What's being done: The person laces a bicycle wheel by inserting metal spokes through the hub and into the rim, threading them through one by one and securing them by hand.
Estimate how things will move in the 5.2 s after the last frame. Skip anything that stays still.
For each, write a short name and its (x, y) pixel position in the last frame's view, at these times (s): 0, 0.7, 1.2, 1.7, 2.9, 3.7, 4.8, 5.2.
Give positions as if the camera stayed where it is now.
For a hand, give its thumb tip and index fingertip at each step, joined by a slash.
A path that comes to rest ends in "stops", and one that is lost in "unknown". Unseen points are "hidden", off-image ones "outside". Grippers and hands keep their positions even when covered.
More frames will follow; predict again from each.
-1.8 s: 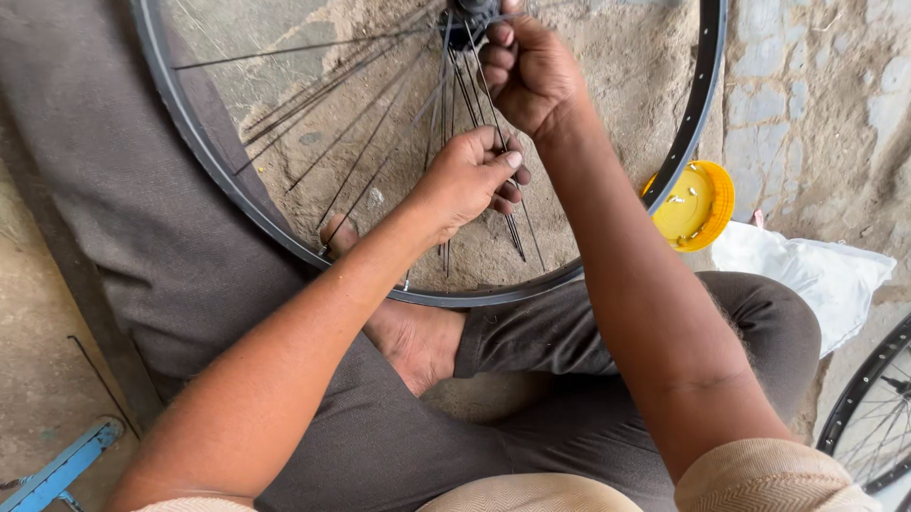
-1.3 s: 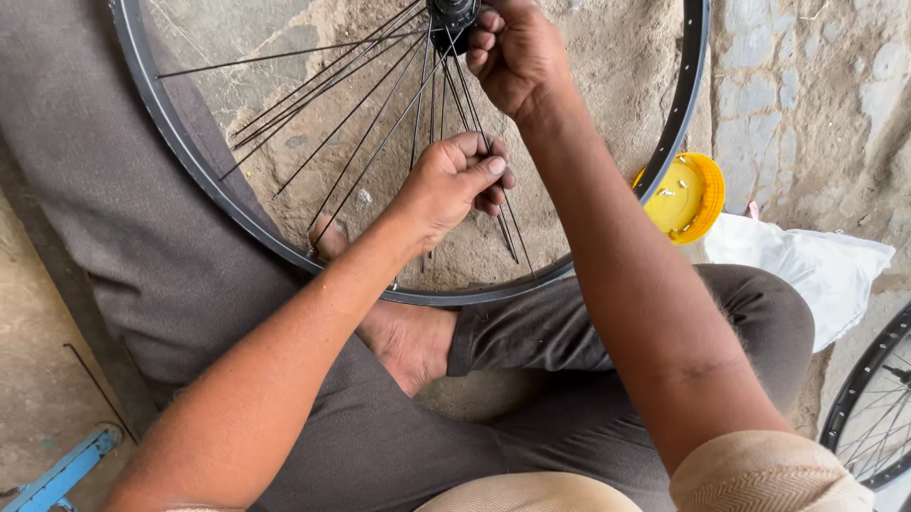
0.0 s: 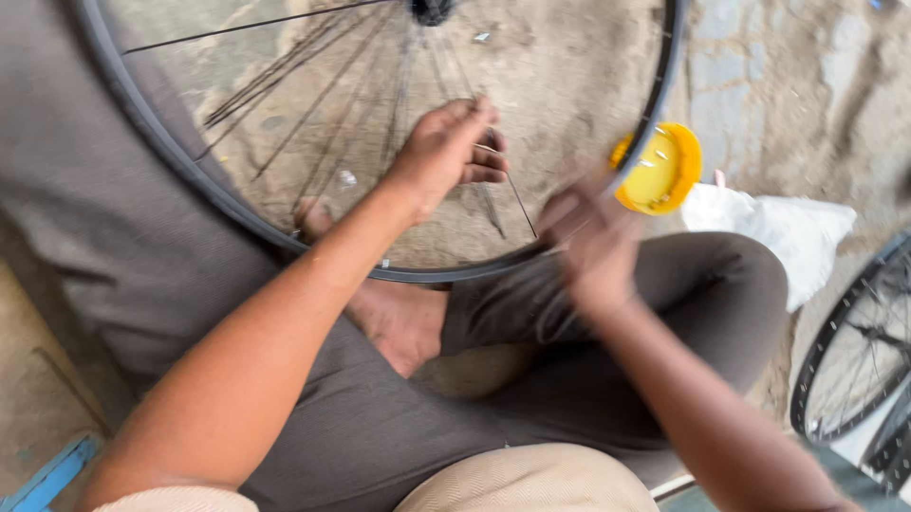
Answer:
black bicycle wheel with loose spokes: (420, 28) (410, 77) (410, 109) (423, 100) (426, 87) (441, 47) outside (449, 5)
left hand: (485, 110)/(498, 127) (513, 182)/(516, 188) (525, 193)/(525, 198) (561, 207)/(557, 222) (571, 210)/(563, 225) (571, 227)/(545, 235) stops
right hand: (559, 202)/(545, 190) (650, 169)/(644, 155) (679, 170)/(676, 157) (585, 274)/(578, 266) (585, 242)/(595, 246) (652, 236)/(661, 212) (667, 180)/(660, 170) (670, 183)/(664, 171)

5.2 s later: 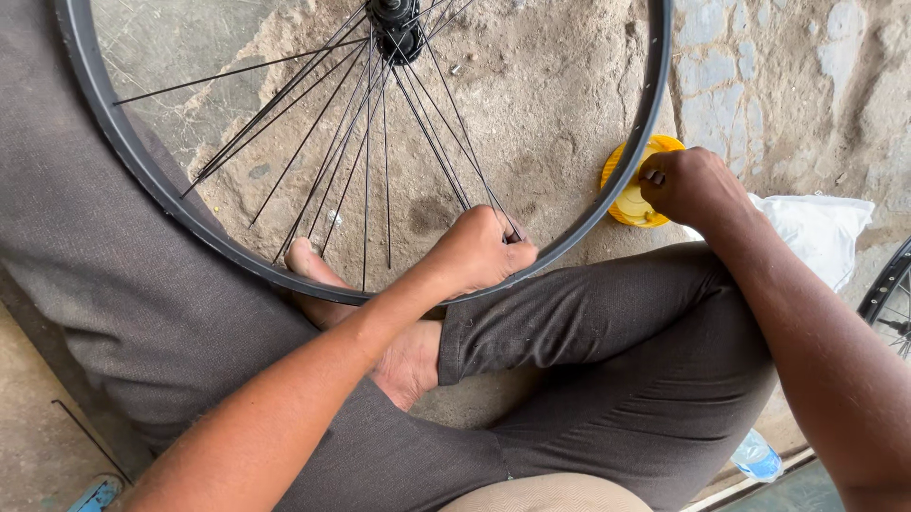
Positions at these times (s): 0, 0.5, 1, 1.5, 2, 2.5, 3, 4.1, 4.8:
black bicycle wheel with loose spokes: (391, 40) (391, 45) (388, 61) (384, 59) (389, 60) (389, 59) (383, 54) (390, 42) (381, 5)
small silver spoke nipple: hidden hidden (548, 305) (547, 282) (553, 282) hidden hidden hidden hidden
left hand: (537, 249)/(522, 260) (471, 250)/(460, 251) (544, 233)/(531, 233) (544, 219)/(531, 223) (542, 220)/(532, 226) (528, 235)/(519, 233) (547, 234)/(522, 248) (538, 242)/(514, 250) (537, 263)/(513, 249)
right hand: (651, 189)/(643, 177) (670, 154)/(672, 147) (559, 313)/(551, 308) (552, 278)/(561, 276) (551, 282)/(565, 284) (545, 270)/(549, 259) (539, 268)/(542, 258) (531, 273)/(533, 263) (604, 236)/(610, 198)

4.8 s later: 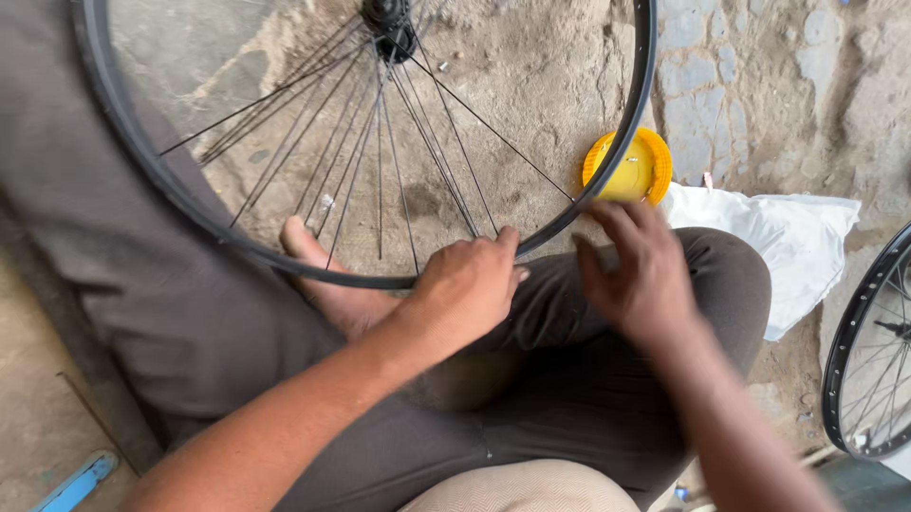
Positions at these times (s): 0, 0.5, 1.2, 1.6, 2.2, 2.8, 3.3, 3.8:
black bicycle wheel with loose spokes: (387, 36) (382, 57) (387, 41) (404, 38) (406, 49) (397, 89) (389, 148) (387, 137)
left hand: (522, 267)/(501, 254) (378, 302)/(406, 280) (442, 156)/(428, 133) (470, 134)/(469, 134) (478, 151)/(487, 156) (493, 202)/(503, 208) (500, 215)/(512, 218) (529, 234)/(529, 255)
right hand: (583, 242)/(588, 207) (503, 288)/(481, 270) (484, 104)/(475, 86) (446, 22)/(448, 35) (572, 3)/(577, 30) (637, 183)/(632, 173) (643, 184)/(646, 185) (627, 246)/(615, 236)

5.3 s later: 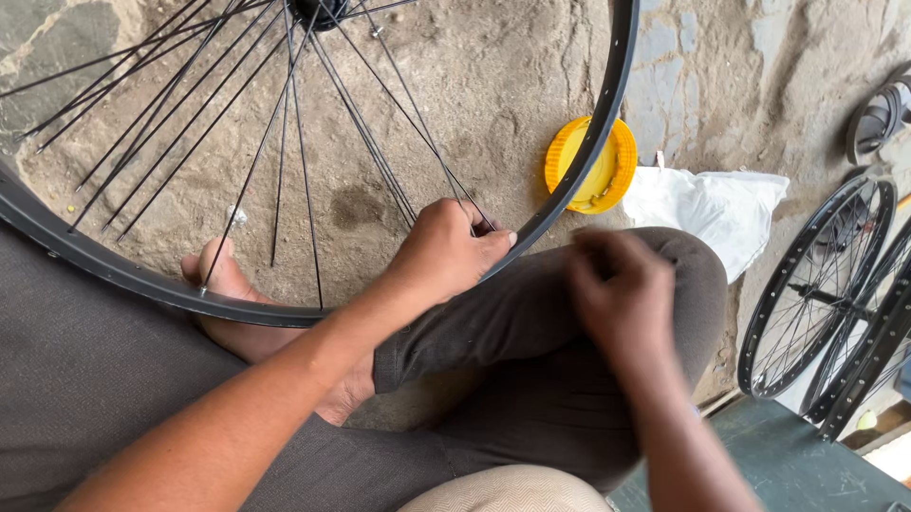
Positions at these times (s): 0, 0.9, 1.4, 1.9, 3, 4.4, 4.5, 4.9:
black bicycle wheel with loose spokes: (313, 28) outside outside outside outside outside outside outside
left hand: (508, 239)/(491, 244) (504, 245)/(498, 251) (501, 238)/(494, 249) (491, 238)/(484, 248) (504, 230)/(493, 242) (509, 190)/(492, 196) stops
right hand: (574, 248)/(579, 232) (637, 164)/(633, 144) (600, 174)/(595, 169) (627, 172)/(636, 165) (562, 246)/(553, 230) (518, 238)/(527, 234) (517, 236)/(526, 234) (509, 230)/(520, 229)

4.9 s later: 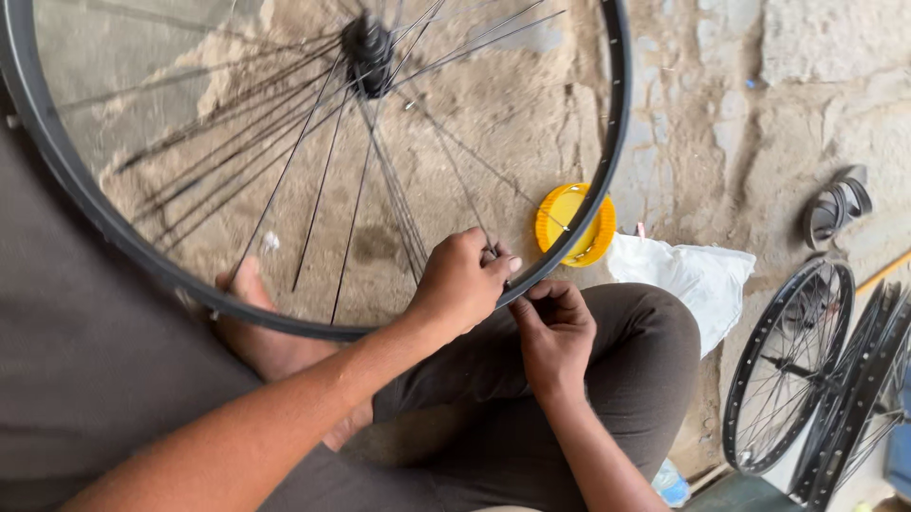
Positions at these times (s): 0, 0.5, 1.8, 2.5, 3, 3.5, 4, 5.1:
black bicycle wheel with loose spokes: (363, 64) (435, 61) (444, 85) (382, 71) (417, 149) (444, 184) (425, 173) (401, 245)
left hand: (514, 260)/(500, 263) (544, 277)/(529, 270) (535, 285)/(523, 276) (526, 284)/(498, 284) (411, 353)/(424, 341) outside outside outside
right hand: (517, 295)/(528, 295) (535, 299)/(532, 293) (526, 301)/(532, 295) (583, 287)/(593, 242) (536, 350)/(535, 335) (434, 404)/(437, 389) (425, 380)/(433, 367) (398, 400)/(399, 386)

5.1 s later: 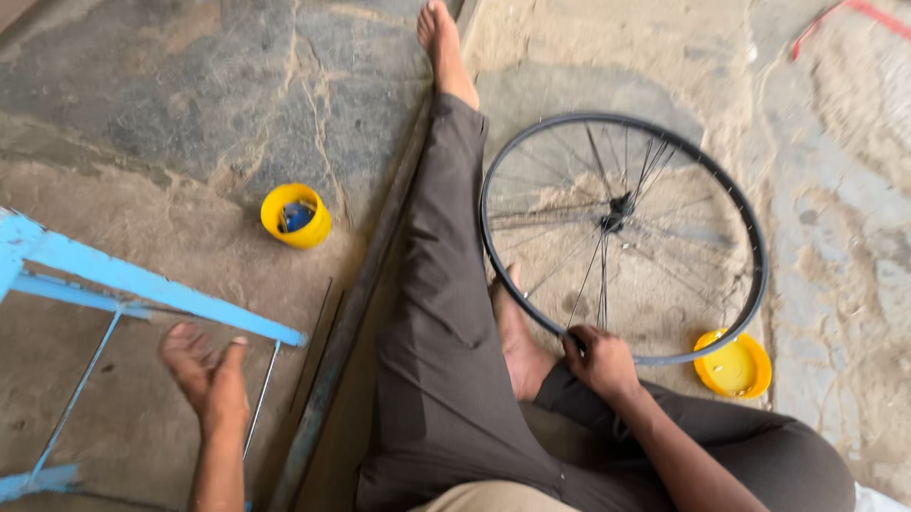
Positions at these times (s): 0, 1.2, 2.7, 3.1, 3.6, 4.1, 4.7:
black bicycle wheel with loose spokes: (621, 225) (648, 214) (642, 207) (641, 194) (650, 200) (644, 184) (622, 216)
left hand: (235, 341)/(189, 325) (257, 180)/(249, 190) (645, 255)/(644, 245) (646, 230)/(647, 237) (655, 235)/(655, 240) (672, 247)/(678, 251) (662, 284)/(666, 293)
right hand: (565, 338)/(569, 333) (587, 341)/(597, 340) (719, 232)/(702, 217) (671, 225)/(660, 222) (688, 202)/(692, 209) (681, 336)/(668, 315) (747, 345)/(736, 337)

